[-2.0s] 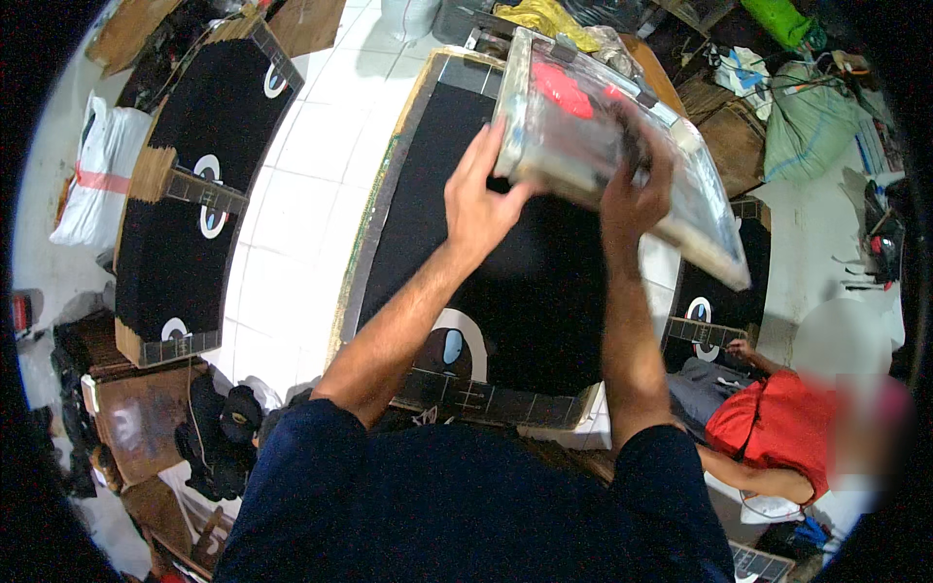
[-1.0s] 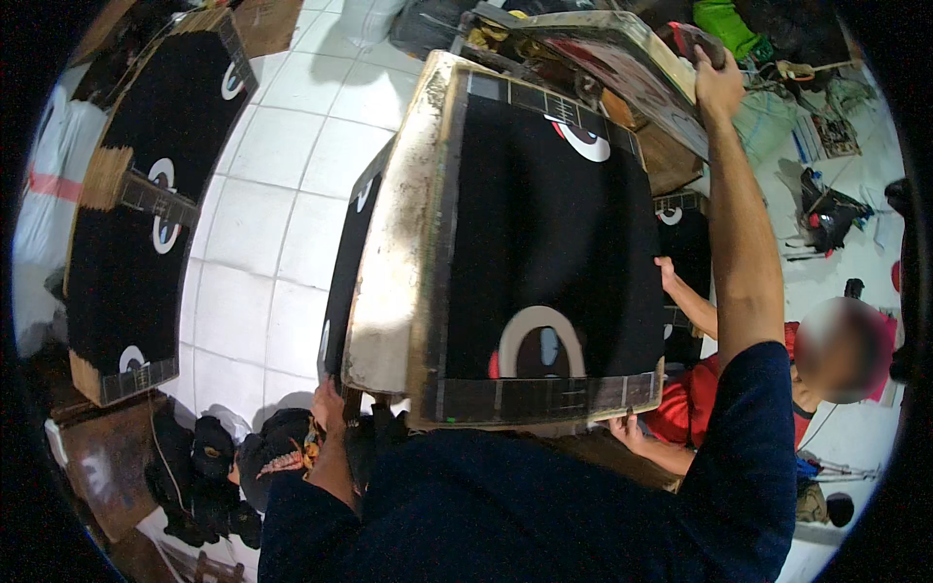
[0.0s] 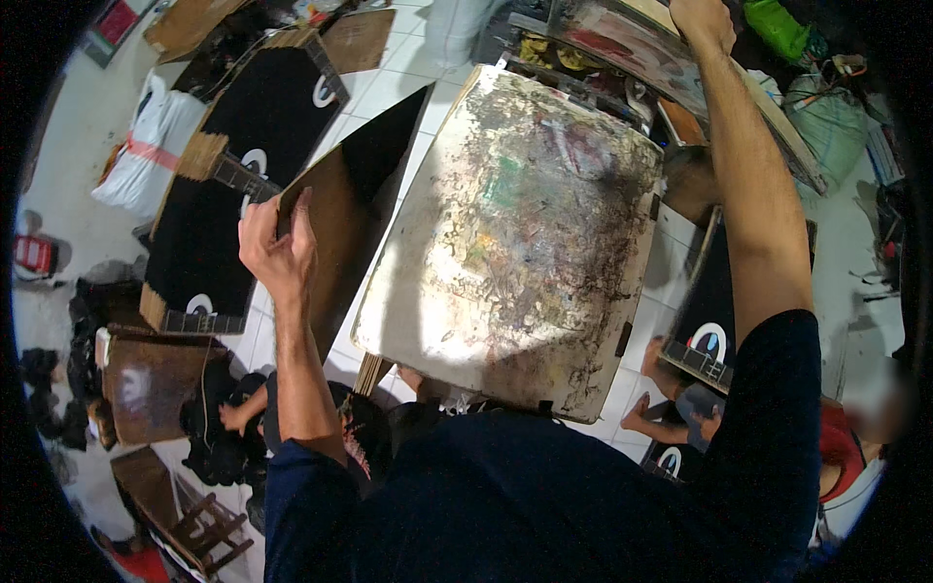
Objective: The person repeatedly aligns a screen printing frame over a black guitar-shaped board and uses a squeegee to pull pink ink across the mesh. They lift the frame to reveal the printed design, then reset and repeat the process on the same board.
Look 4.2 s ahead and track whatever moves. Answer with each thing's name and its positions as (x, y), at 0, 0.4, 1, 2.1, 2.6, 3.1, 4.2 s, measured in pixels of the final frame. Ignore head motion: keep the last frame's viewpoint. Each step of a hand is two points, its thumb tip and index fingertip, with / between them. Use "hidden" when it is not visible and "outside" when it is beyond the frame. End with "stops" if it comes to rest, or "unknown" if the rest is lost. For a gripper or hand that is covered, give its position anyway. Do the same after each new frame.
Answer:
hinged screen printing frame: (663, 58) (660, 67) (657, 56) (687, 82) (701, 99) hidden (588, 179)
board with black printed fabric: (350, 204) (479, 243) (469, 229) (513, 254) (516, 245) (519, 245) (510, 218)
left hand: (305, 198)/(294, 195) (584, 396)/(595, 380) (301, 292)/(309, 311) (377, 311)/(349, 310) (377, 299)/(349, 278) (379, 299)/(347, 285) (505, 248)/(476, 199)
right hand: outside outside outside outside outside outside (561, 118)/(558, 104)

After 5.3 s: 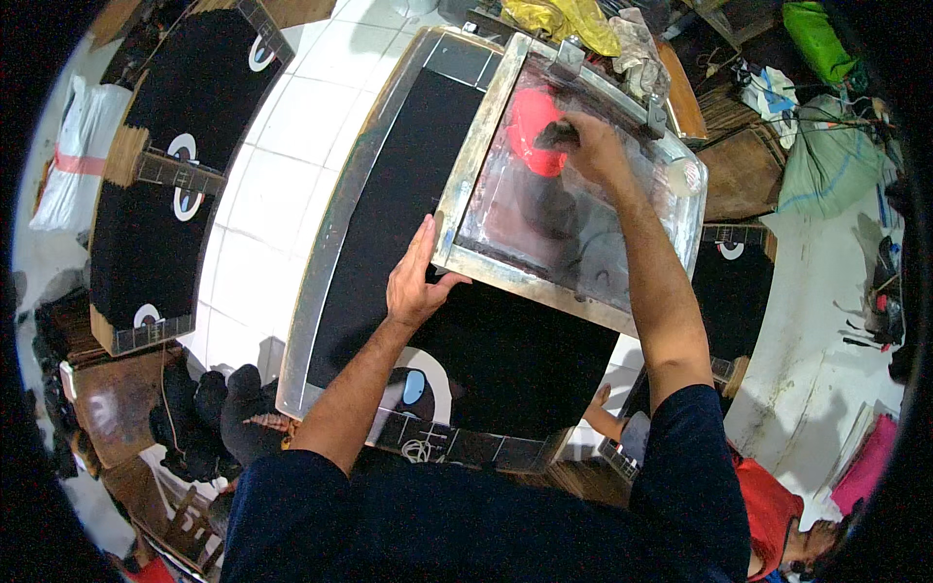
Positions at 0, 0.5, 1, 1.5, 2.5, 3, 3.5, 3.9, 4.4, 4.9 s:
hinged screen printing frame: (576, 187) (568, 187) (575, 193) (636, 111) (683, 61) (689, 62) (691, 56) (684, 55) (723, 66) (736, 103)
small squeegee: (554, 137) (548, 100) (573, 192) (756, 95) (800, 54) (791, 32) outside outside (801, 37) hidden
board with black printed fabric: hidden hidden hidden hidden (354, 262) (305, 237) (312, 342) (412, 264) (443, 238) (478, 285)
left hand: (466, 276)/(432, 218) (460, 278)/(435, 221) (468, 276)/(444, 221) (510, 175)/(453, 68) (314, 372)/(302, 360) (258, 323)/(254, 314) (404, 485)/(396, 476) (356, 375)/(324, 356) (264, 356)/(272, 378) (313, 375)/(286, 356)
right hand: (564, 143)/(558, 125) (553, 107)/(550, 84) (578, 202)/(578, 175) (751, 121)/(775, 100) (802, 61)/(816, 59) (793, 37)/(807, 31) outside outside (800, 28)/(810, 23) (796, 25)/(806, 26)

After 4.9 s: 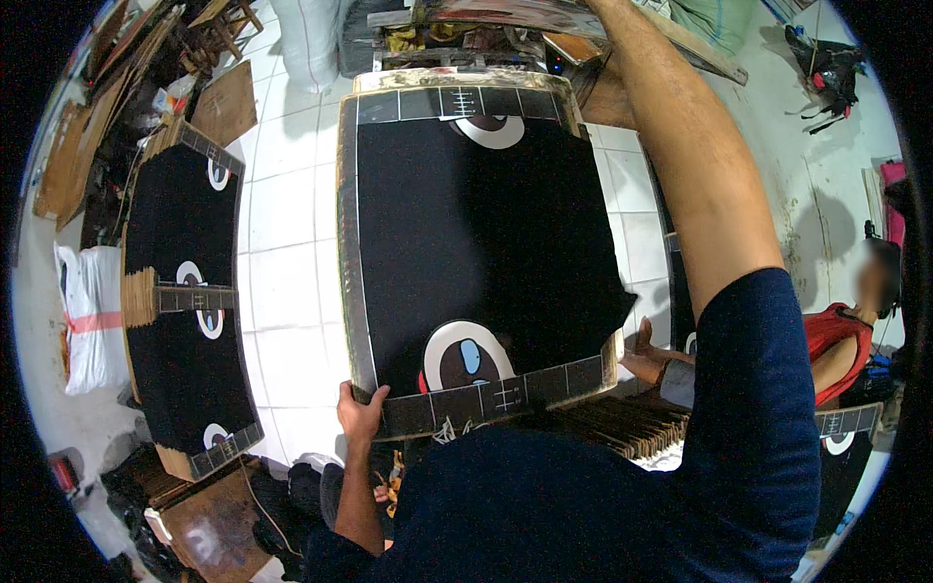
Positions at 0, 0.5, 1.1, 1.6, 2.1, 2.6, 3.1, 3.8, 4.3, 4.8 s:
hinged screen printing frame: (576, 15) (583, 21) (577, 63) (515, 150) (515, 150) (515, 150) (510, 146) (516, 148) (549, 91) (536, 23)
small squeegee: hidden hidden outside (483, 116) (471, 126) (473, 128) (482, 125) (495, 140) (544, 72) outside
board with black printed fabric: (481, 255) (476, 244) (469, 240) stops
left hand: (383, 387)/(354, 383) (383, 373)/(344, 367) (402, 253)/(366, 241) (416, 233)/(424, 248) (466, 253)/(416, 218) (464, 252)/(416, 215) (461, 244)/(420, 210) (461, 242)/(420, 208) (466, 145)/(383, 102) (382, 392)/(384, 394)
right hand: outside outside outside (495, 122)/(484, 109) (484, 126)/(472, 116) (487, 129)/(478, 121) (494, 128)/(478, 114) (504, 147)/(488, 130) (543, 69)/(547, 49) outside

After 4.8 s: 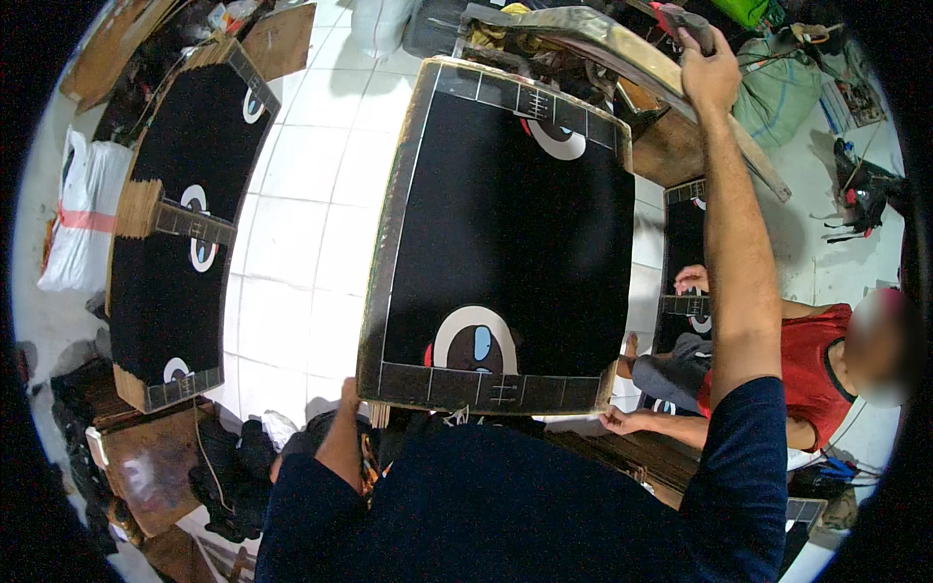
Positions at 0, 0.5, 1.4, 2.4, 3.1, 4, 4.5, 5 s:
hinged screen printing frame: (620, 61) (628, 53) (619, 46) (639, 59) (669, 88) (647, 114) (634, 131) (562, 166)
small squeegee: (688, 28) (698, 13) outside hidden hidden hidden hidden (533, 109)
board with black printed fabric: hidden (388, 278) (402, 263) (460, 230) (498, 254) stops
left hand: (364, 370)/(364, 373) (370, 384)/(359, 372) (440, 338)/(445, 328) (312, 361)/(326, 380) (375, 357)/(343, 345) (379, 353)/(340, 339) (492, 193)/(470, 174) (501, 239)/(462, 206)
right hand: (684, 32)/(695, 23) (698, 15)/(716, 15) outside (694, 6)/(702, 3) (694, 4)/(701, 1) unknown

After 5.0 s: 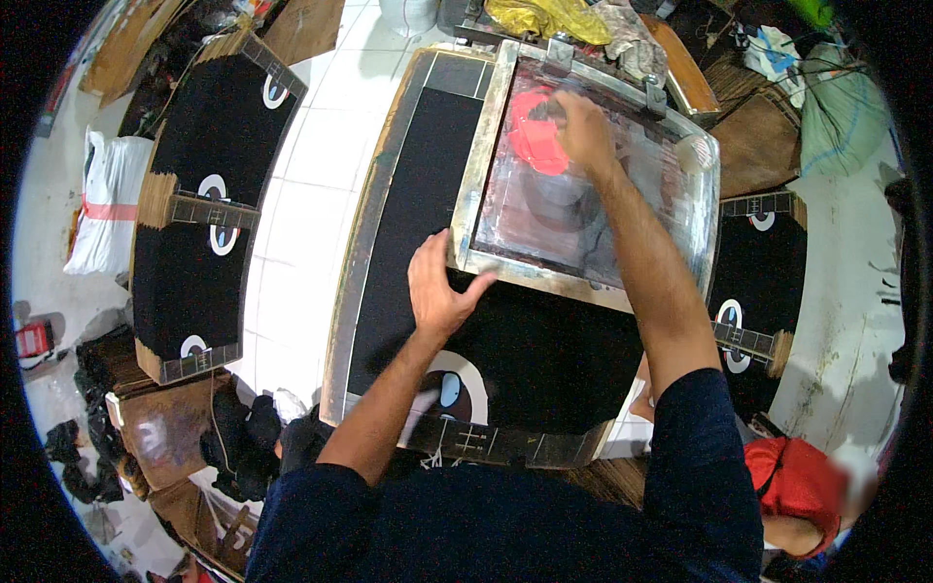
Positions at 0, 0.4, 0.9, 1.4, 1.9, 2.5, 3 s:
hinged screen printing frame: (586, 182) (586, 182) (586, 182) (584, 177) (582, 178) (599, 177) (754, 120)
small squeegee: (547, 109) (552, 148) (554, 147) (564, 131) (547, 108) (580, 217) hidden
left hand: (488, 274)/(442, 233) (489, 291)/(451, 231) (491, 292)/(453, 230) (489, 283)/(450, 230) (487, 282)/(451, 232) (499, 275)/(459, 221) (336, 237)/(321, 227)
right hand: (558, 118)/(553, 98) (571, 152)/(558, 135) (569, 149)/(563, 137) (574, 141)/(569, 120) (554, 116)/(551, 98) (585, 225)/(589, 202) (752, 18)/outside

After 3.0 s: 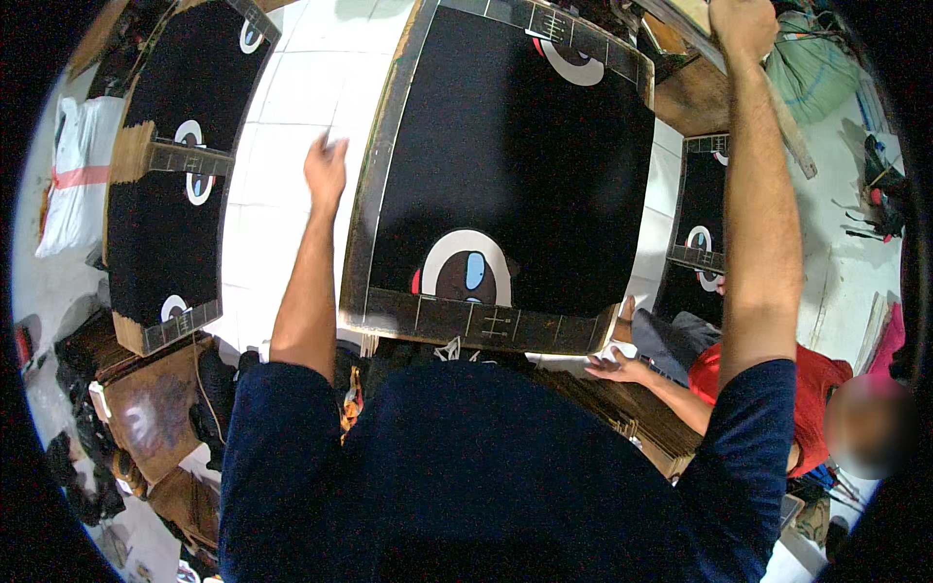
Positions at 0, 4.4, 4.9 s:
left hand: (346, 140)/(326, 135) (369, 269)/(341, 268) (373, 255)/(339, 255)

